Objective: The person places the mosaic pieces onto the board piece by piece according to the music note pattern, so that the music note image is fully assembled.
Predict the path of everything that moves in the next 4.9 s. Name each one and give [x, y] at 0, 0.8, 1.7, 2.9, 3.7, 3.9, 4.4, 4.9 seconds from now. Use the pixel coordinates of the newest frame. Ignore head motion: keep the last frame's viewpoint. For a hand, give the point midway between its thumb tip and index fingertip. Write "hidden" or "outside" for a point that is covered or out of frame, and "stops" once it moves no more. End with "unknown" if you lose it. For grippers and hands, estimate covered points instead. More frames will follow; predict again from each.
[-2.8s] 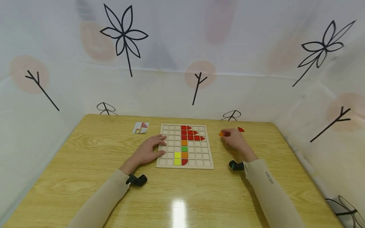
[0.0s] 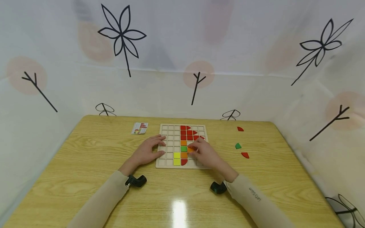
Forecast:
orange square mosaic tile: [191, 150] [171, 155] stops
right hand: [194, 151] [173, 157] [172, 157] [171, 157] [174, 153] [180, 149] [217, 140] [242, 141]

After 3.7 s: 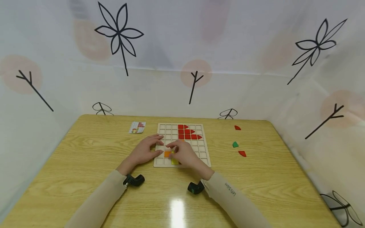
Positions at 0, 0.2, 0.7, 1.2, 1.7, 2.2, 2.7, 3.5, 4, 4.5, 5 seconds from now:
green quarter-circle mosaic tile: [236, 144] [236, 144] [236, 144] [236, 144] [236, 144] [235, 145] [235, 144] [228, 141] [203, 147] [178, 153] [166, 157]
right hand: [172, 152] [178, 148] [214, 139] [239, 140] [242, 143] [240, 145] [239, 146] [233, 142] [209, 148] [183, 153] [171, 158]

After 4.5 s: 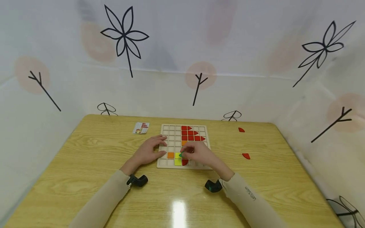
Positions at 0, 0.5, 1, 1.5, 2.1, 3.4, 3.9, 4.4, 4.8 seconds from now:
green quarter-circle mosaic tile: [181, 155] [170, 159] [170, 161] stops
red quarter-circle mosaic tile: [246, 156] [246, 156] [246, 156] [246, 156] [246, 156] [245, 155] [245, 154] [243, 152] [229, 151]
right hand: [187, 155] [175, 160] [175, 163] [176, 162] [204, 146] [250, 155] [250, 155] [246, 153] [234, 152]

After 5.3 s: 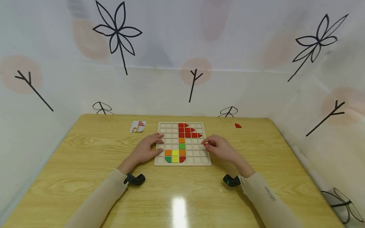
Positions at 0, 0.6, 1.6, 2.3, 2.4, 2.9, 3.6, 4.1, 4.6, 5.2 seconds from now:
red quarter-circle mosaic tile: [205, 144] [185, 146] [175, 146] stops
right hand: [209, 146] [190, 148] [179, 145] [178, 146] [178, 146] [178, 146] [185, 140] [222, 127] [247, 126] [243, 129]

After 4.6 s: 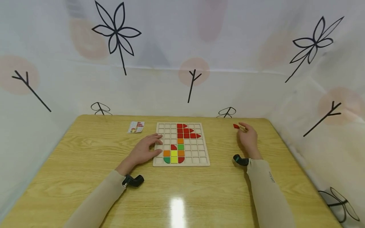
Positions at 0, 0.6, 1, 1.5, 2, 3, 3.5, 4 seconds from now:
red quarter-circle mosaic tile: [236, 126] [235, 130] [236, 130] [231, 131] [215, 131] [168, 147] [167, 148] hidden
right hand: [245, 127] [241, 130] [240, 130] [237, 131] [219, 132] [172, 148] [172, 149] unknown

